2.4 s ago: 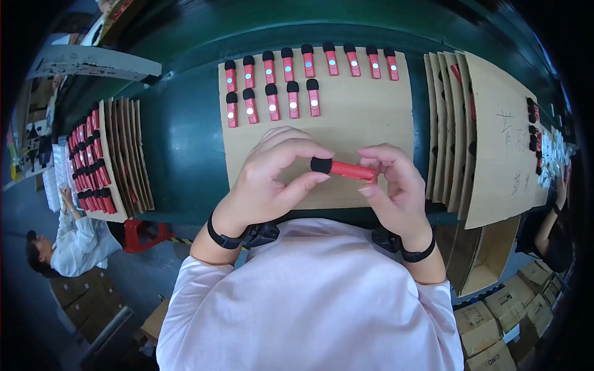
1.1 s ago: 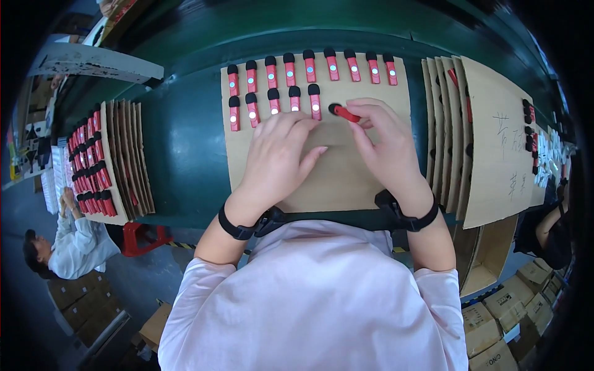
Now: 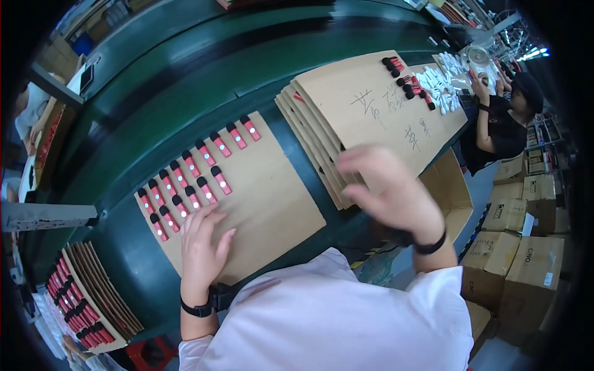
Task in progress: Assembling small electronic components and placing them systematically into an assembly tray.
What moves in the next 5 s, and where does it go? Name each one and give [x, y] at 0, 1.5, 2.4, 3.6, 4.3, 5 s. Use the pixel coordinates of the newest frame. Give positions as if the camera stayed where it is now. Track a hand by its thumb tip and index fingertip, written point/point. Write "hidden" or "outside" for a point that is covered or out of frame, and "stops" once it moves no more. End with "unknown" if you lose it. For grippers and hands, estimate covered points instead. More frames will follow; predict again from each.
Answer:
red microphone with black foam tip: hidden [405, 142] [230, 238] [235, 237] [244, 183] [233, 174]
red microphone with black foam tip: hidden [414, 118] [282, 211] [281, 223] [265, 219] [247, 214]
left hand: [229, 233]/[221, 218] [241, 231]/[235, 218] [222, 253]/[219, 237] [242, 244]/[229, 229] [245, 235]/[237, 221] [252, 242]/[239, 222]
right hand: [352, 189]/[345, 167] [423, 110]/[406, 106] [267, 215]/[255, 205] [259, 236]/[247, 223] [261, 196]/[254, 188] [253, 196]/[225, 201]

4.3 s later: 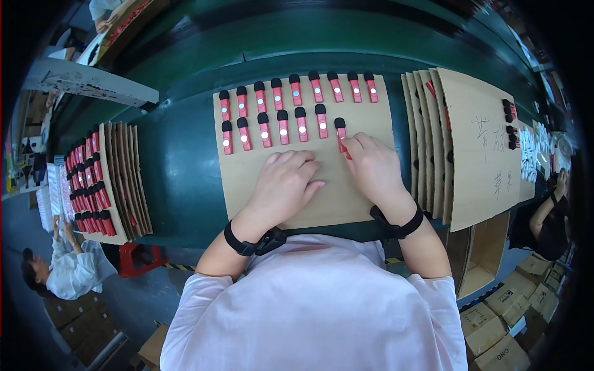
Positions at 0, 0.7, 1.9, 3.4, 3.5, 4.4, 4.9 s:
red microphone with black foam tip: [342, 135] [339, 121] stops
red microphone with black foam tip: [363, 182] [351, 168] [330, 186] [360, 120] stops
left hand: [317, 185]/[317, 169] [337, 197]/[334, 171] [324, 195]/[323, 175] [303, 160]/[303, 144] [302, 159]/[301, 144] [286, 165]/[286, 152] [316, 186]/[321, 165]
right hand: [350, 156]/[348, 145] [380, 154]/[334, 142] [339, 199]/[343, 176] [370, 145]/[381, 134] [378, 155]/[391, 141] [512, 145]/[512, 131] [414, 221]/[410, 201]

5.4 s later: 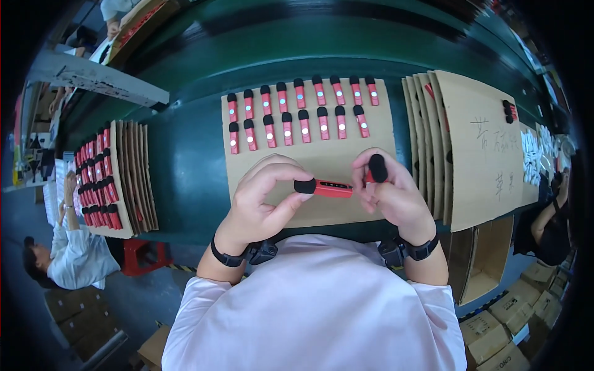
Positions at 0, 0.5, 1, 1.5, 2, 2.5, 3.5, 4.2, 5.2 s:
red microphone with black foam tip: [324, 188] [328, 188] [328, 195] [285, 187] [239, 173] [237, 172] [232, 171] stops
red microphone with black foam tip: [375, 170] [376, 179] [378, 187] [352, 184] [340, 181] [329, 183] [303, 191] [300, 194] [252, 168]
red microphone with black foam tip: hidden [372, 191] [373, 202] [358, 199] [353, 192] [351, 194] [360, 197] [355, 206] [336, 197]
left hand: [308, 199]/[305, 177] [315, 200]/[310, 177] [324, 205]/[322, 183] [281, 188]/[276, 172] [233, 167]/[233, 158] [232, 165]/[228, 156] [294, 202]/[289, 182] [301, 204]/[295, 183] [249, 161]/[251, 150]
right hand: [362, 191]/[350, 169] [343, 202]/[346, 178] [342, 210]/[351, 186] [340, 201]/[338, 184] [343, 193]/[326, 175] [335, 197]/[324, 168] [328, 201]/[326, 181] [324, 203]/[324, 188] [331, 206]/[332, 190]

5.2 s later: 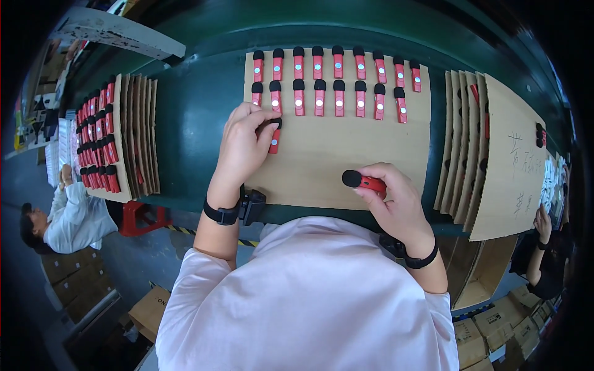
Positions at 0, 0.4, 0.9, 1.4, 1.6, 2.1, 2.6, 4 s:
red microphone with black foam tip: [365, 183] [357, 179] [350, 173] [348, 174] [349, 176] [350, 173] [364, 156] [419, 108]
left hand: [270, 128]/[274, 115] [304, 155]/[306, 138] [331, 182]/[335, 161] [334, 181]/[339, 161] [334, 183]/[339, 164] [334, 183]/[335, 161] [338, 168]/[345, 141] [320, 167]/[320, 149]
right hand: [357, 191]/[362, 174] [351, 185]/[354, 169] [354, 188]/[357, 167] [352, 186]/[357, 164] [354, 185]/[358, 164] [356, 185]/[360, 163] [371, 171]/[368, 160] [541, 151]/[545, 134]

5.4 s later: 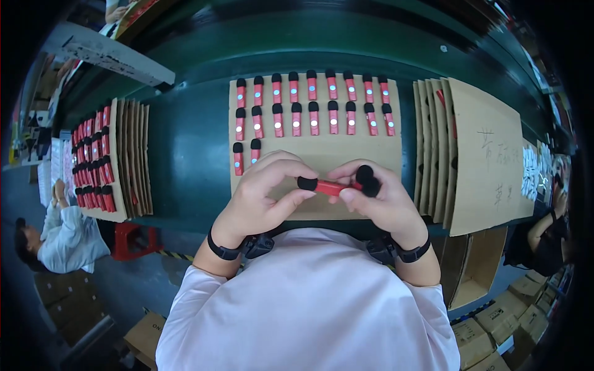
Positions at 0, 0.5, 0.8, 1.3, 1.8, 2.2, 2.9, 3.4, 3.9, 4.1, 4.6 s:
red microphone with black foam tip: [325, 186] [318, 186] [320, 187] [309, 181] [279, 164] [279, 157] [276, 145] stops
red microphone with black foam tip: [363, 175] [361, 182] [364, 183] [342, 198] [341, 175] [352, 168] [305, 178] [310, 178] [305, 174] [303, 181] [303, 183]
red microphone with black foam tip: [369, 187] [364, 198] [365, 200] [341, 211] [364, 191] [378, 185] [346, 176] [356, 181] [361, 185] [358, 195] [354, 205]
left hand: [311, 196]/[313, 176] [310, 199]/[309, 178] [315, 198]/[314, 176] [300, 185]/[299, 169] [272, 165]/[274, 152] [272, 150]/[275, 140] [305, 186]/[307, 165] [306, 187]/[304, 168] [303, 186]/[302, 168] [307, 194]/[305, 174] [304, 192]/[300, 174]
right hand: [341, 197]/[336, 177] [331, 200]/[333, 180] [332, 202]/[336, 180] [330, 192]/[328, 180] [346, 184]/[339, 170] [357, 177]/[355, 164] [320, 178]/[313, 171] [326, 185]/[321, 170] [326, 188]/[327, 167] [323, 192]/[324, 173] [324, 189]/[322, 177]

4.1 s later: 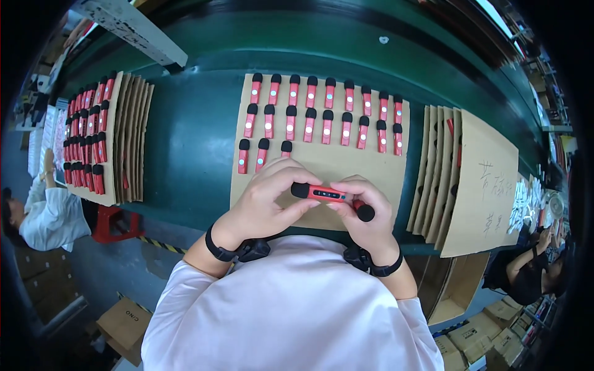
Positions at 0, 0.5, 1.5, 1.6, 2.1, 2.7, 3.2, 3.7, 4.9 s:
red microphone with black foam tip: [320, 193] [317, 194] [300, 161] [300, 160] [303, 155] stops
red microphone with black foam tip: [363, 211] [358, 220] [351, 195] [349, 195] [338, 193] [335, 193] [336, 195] [329, 181] [319, 161]
left hand: [313, 203]/[316, 184] [311, 202]/[310, 182] [298, 154]/[300, 142] [297, 152]/[299, 139] [323, 202]/[328, 181] [321, 202]/[325, 182] [324, 202]/[329, 183] [304, 190]/[309, 166] [290, 178]/[302, 159]
right hand: [328, 204]/[333, 185] [330, 201]/[332, 190] [346, 203]/[351, 188] [345, 202]/[349, 188] [337, 204]/[344, 184] [336, 204]/[343, 186] [337, 201]/[344, 187] [339, 193]/[340, 177] [439, 236]/[445, 227]

